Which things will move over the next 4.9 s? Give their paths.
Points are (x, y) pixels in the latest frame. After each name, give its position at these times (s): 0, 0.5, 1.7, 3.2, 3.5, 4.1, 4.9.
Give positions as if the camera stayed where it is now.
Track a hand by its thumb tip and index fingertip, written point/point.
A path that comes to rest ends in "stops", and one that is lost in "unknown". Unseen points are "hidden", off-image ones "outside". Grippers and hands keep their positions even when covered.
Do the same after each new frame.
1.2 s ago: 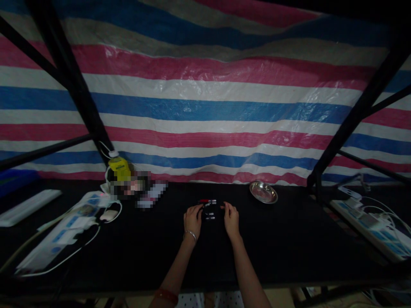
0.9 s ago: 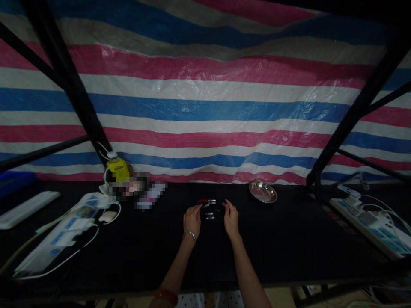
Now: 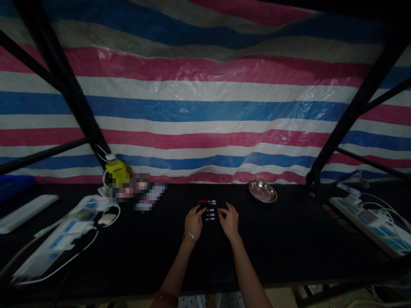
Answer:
black marker pen: (211, 204) (211, 205) (231, 202) (214, 203) (213, 205) (210, 209) (208, 209)
left hand: (198, 215)/(206, 208) (198, 215)/(206, 207) (195, 211)/(199, 202) (203, 208)/(207, 203) (203, 208)/(206, 204) (202, 209)/(207, 207) (197, 205)/(200, 205)
right hand: (220, 212)/(217, 209) (219, 208)/(217, 201) (232, 199)/(232, 199) (222, 200)/(219, 205) (223, 202)/(220, 210) (218, 208)/(217, 209) (214, 205)/(212, 199)

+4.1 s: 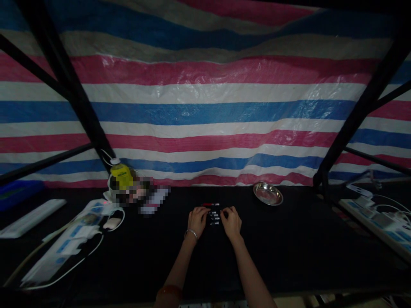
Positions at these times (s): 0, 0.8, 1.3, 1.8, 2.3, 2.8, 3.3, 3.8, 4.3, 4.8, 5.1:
red marker pen: (211, 204) (211, 204) (211, 205) (228, 196) (221, 197) (213, 204) (210, 205) stops
left hand: (206, 213)/(211, 211) (201, 208)/(204, 208) (201, 208)/(203, 208) (200, 207)/(201, 206) (202, 207)/(198, 204) (205, 210)/(200, 201) (204, 208)/(202, 203) (205, 208)/(205, 205) (205, 208)/(204, 204) (203, 208)/(205, 204) (208, 212)/(209, 203)
right hand: (223, 211)/(222, 212) (219, 208)/(216, 202) (219, 208)/(216, 208) (232, 200)/(233, 198) (226, 201)/(229, 198) (222, 203)/(224, 201) (219, 205)/(220, 204) (218, 206)/(220, 205) (218, 205)/(220, 205) (215, 206)/(214, 202) (219, 204)/(216, 202)

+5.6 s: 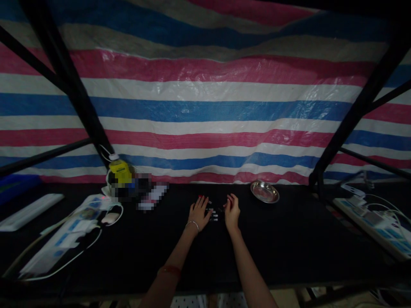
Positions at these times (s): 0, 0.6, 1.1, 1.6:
right hand: (229, 200)/(230, 194) (232, 205)/(230, 202) (232, 204)/(231, 204) (231, 205)/(231, 206)

